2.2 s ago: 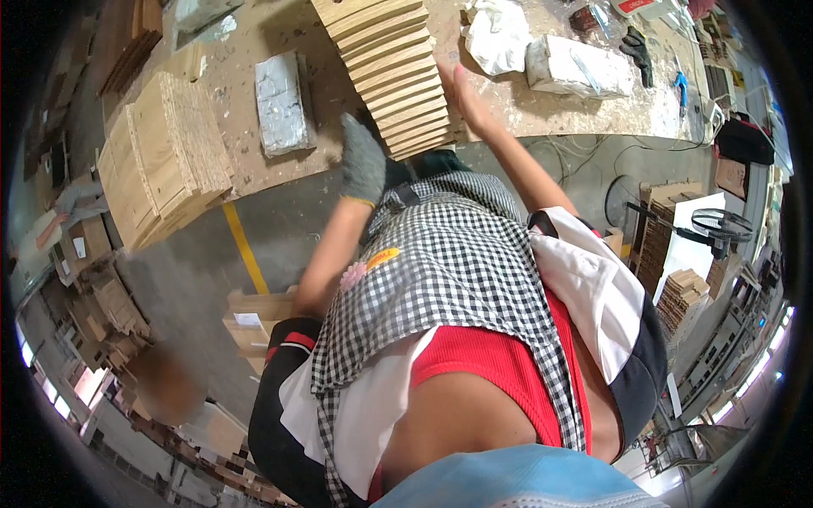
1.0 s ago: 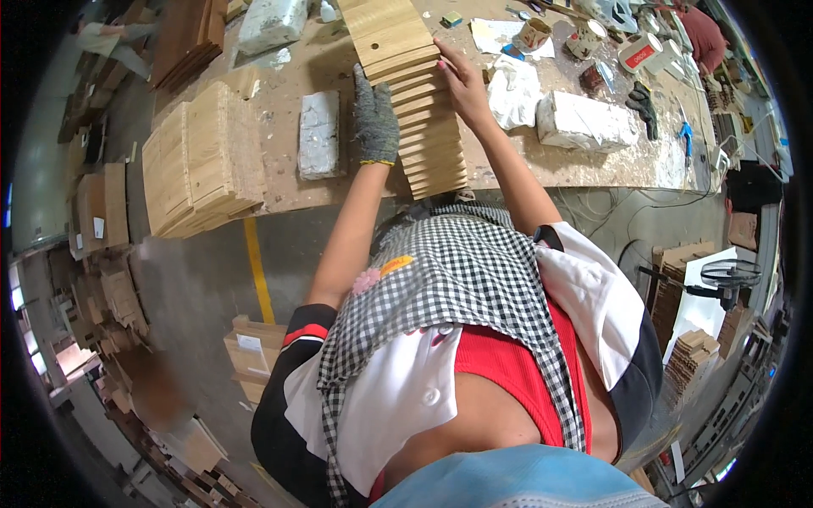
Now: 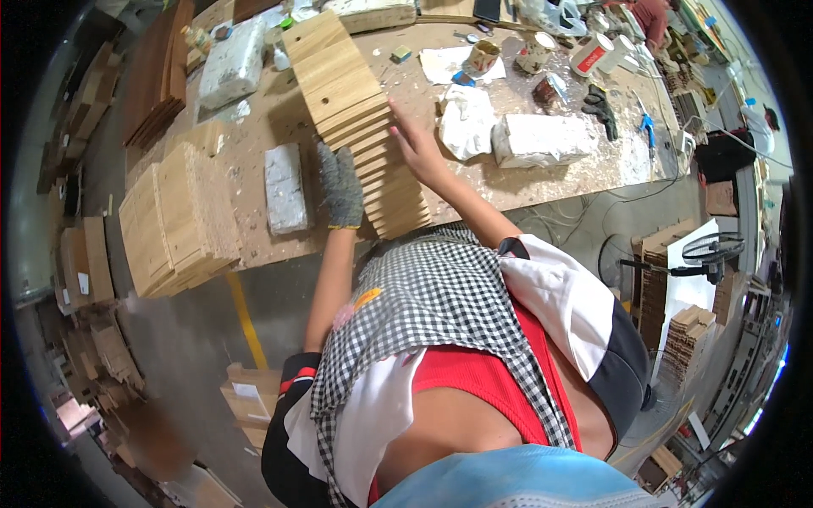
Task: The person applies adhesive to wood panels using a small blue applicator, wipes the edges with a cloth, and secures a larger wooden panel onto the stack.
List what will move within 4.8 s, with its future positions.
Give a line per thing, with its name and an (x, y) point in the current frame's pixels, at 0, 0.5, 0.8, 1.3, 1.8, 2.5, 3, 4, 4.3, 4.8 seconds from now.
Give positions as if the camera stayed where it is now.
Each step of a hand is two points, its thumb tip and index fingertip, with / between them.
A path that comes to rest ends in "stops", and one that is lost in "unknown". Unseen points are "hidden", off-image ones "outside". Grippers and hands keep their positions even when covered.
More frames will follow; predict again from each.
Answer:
staggered stack of light wood panels: (358, 127) (354, 111) stops
small blue applicator: (464, 80) (476, 65) (478, 23) (496, 27) (491, 22) (497, 18) (489, 24) (472, 40) (468, 51) (463, 69)
left hand: (346, 150)/(319, 137) (463, 109)/(457, 82) (491, 50)/(472, 36) (503, 38)/(488, 34) (493, 33)/(476, 18) (504, 27)/(478, 11) (495, 31)/(470, 24) (430, 124)/(430, 119) (391, 168)/(393, 158) (374, 239)/(371, 226)
right hand: (392, 131)/(391, 100) (473, 74)/(482, 71) (484, 29)/(475, 30) (511, 23)/(518, 26) (526, 16)/(529, 16) (526, 29)/(525, 33) (525, 16)/(532, 18) (472, 50)/(477, 47) (468, 51)/(475, 49) (460, 73)/(465, 65)

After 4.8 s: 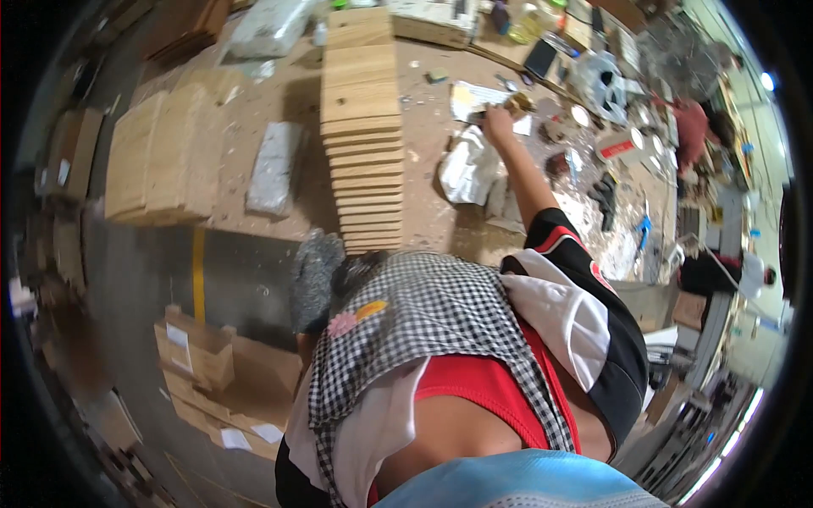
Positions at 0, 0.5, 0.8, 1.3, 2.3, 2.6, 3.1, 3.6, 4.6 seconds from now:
staggered stack of light wood panels: (363, 132) (363, 132) (363, 132) (374, 127) (381, 135) (387, 132) (379, 137) stops
small blue applicator: (483, 114) (458, 107) (284, 108) (252, 123) (280, 154) (306, 151) (391, 143) (317, 158) (284, 172)
left hand: (328, 264)/(330, 247) (263, 216)/(263, 194) (252, 132)/(244, 113) (294, 133)/(295, 112) (294, 98)/(287, 73) (305, 92)/(300, 69) (314, 91)/(308, 66) (316, 89)/(312, 67) (321, 91)/(319, 71)
right hand: (479, 117)/(487, 111) (469, 103)/(457, 103) (285, 123)/(293, 97) (262, 130)/(249, 106) (285, 170)/(282, 144) (310, 167)/(307, 142) (388, 157)/(403, 139) (310, 166)/(328, 153) (285, 188)/(292, 168)

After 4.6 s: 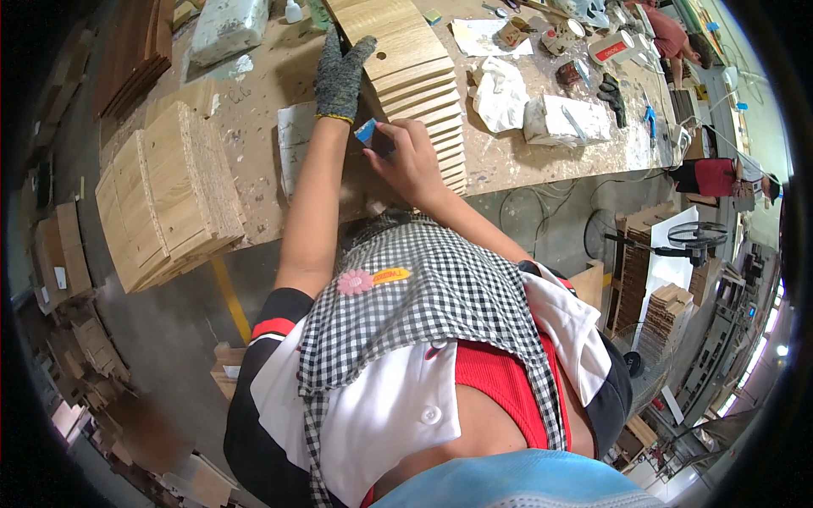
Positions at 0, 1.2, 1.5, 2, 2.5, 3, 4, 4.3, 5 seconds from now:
staggered stack of light wood panels: (412, 86) (405, 78) (405, 82) (410, 85) (403, 88) (388, 87) stops
small blue applicator: (370, 133) (485, 89) (404, 130) (485, 104) (372, 169) (389, 162) (424, 134) (458, 128) (462, 129)
left hand: (374, 42)/(355, 26) (363, 34)/(341, 19) (361, 36)/(342, 21) (364, 40)/(348, 24) (358, 44)/(328, 31) (343, 44)/(327, 28) (346, 41)/(324, 26) (343, 45)/(320, 30) (340, 48)/(316, 35)
right hand: (372, 151)/(382, 125) (475, 94)/(497, 87) (399, 145)/(415, 121) (477, 110)/(495, 101) (379, 185)/(378, 162) (394, 172)/(392, 149) (421, 145)/(432, 125) (453, 134)/(468, 120) (455, 135)/(466, 123)

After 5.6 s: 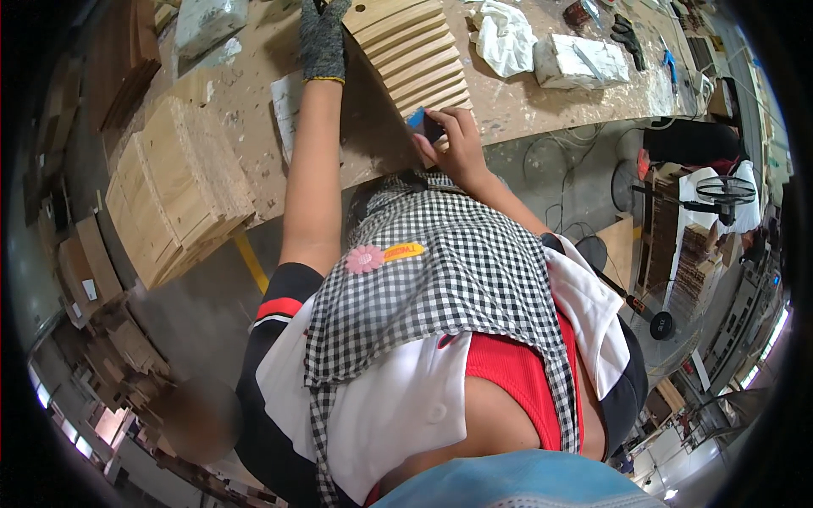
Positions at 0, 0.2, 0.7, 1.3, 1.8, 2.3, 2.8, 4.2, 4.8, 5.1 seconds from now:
staggered stack of light wood panels: (406, 46) (403, 44) (403, 46) (407, 54) (401, 53) (402, 47) (403, 22) (374, 19) (361, 26) (369, 26)
small blue applicator: (422, 122) (425, 123) (422, 126) (499, 104) (465, 119) (420, 129) (474, 87) (413, 91) (462, 73) (382, 125)
left hand: (346, 1)/outside (340, 0)/outside (338, 4)/outside (347, 5)/outside (336, 8)/outside outside outside outside outside outside
right hand: (415, 145)/(422, 119) (427, 136)/(436, 113) (422, 139)/(430, 117) (489, 115)/(506, 101) (460, 132)/(472, 112) (422, 147)/(425, 122) (463, 104)/(476, 83) (411, 105)/(420, 81) (454, 83)/(471, 66) (388, 140)/(388, 117)

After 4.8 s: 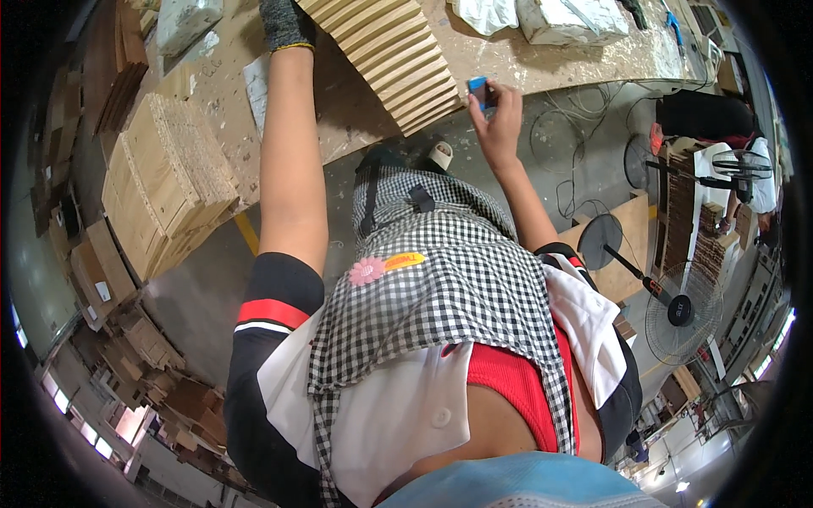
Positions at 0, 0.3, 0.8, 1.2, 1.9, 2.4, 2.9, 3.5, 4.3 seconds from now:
staggered stack of light wood panels: (384, 36) (391, 37) (386, 45) (385, 45) (382, 48) (382, 46) (385, 39) (390, 38) (410, 35)
small blue applicator: (479, 90) (398, 136) (484, 97) (398, 141) (400, 146) (392, 152) (468, 103) (474, 100) (478, 77)
right hand: (470, 100)/(488, 85) (402, 151)/(404, 129) (471, 107)/(489, 93) (405, 156)/(406, 135) (401, 161)/(401, 141) (402, 160)/(396, 140) (464, 116)/(478, 98) (473, 113)/(487, 97) (494, 91)/(510, 72)

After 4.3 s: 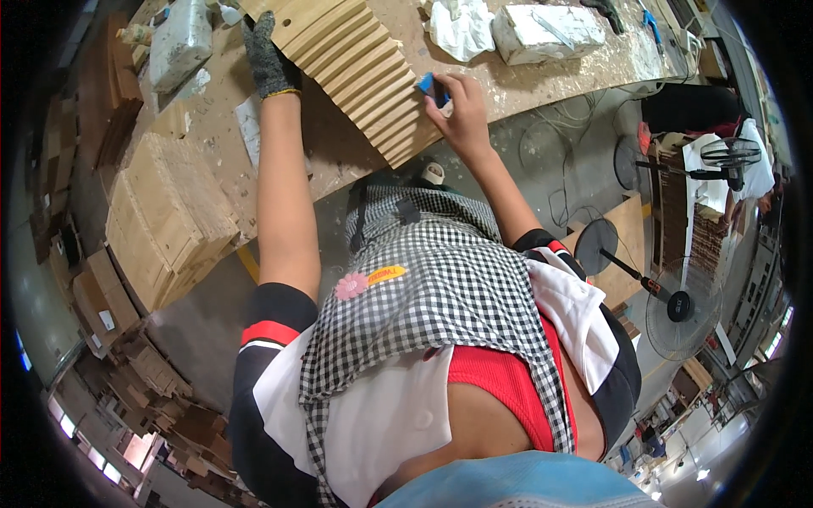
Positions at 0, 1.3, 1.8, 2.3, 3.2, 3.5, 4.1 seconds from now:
staggered stack of light wood panels: (348, 61) (369, 59) (335, 55) (322, 54) (329, 70) (317, 57) (317, 62)
small blue applicator: (431, 86) (468, 30) stops
crumpled white cloth: (460, 28) (483, 69) (351, 100) (359, 117) (378, 115) (374, 140) (368, 148)
left hand: (268, 19)/(261, 7) (321, 22)/(306, 5) (296, 43)/(268, 32) (287, 40)/(264, 21) (298, 30)/(254, 23) (299, 32)/(254, 22) (301, 30)/(252, 29)
right hand: (433, 98)/(444, 76) (471, 69)/(466, 55) (298, 115)/(288, 87) (315, 127)/(290, 111) (377, 83)/(377, 55) (302, 121)/(298, 98) (300, 144)/(283, 131)

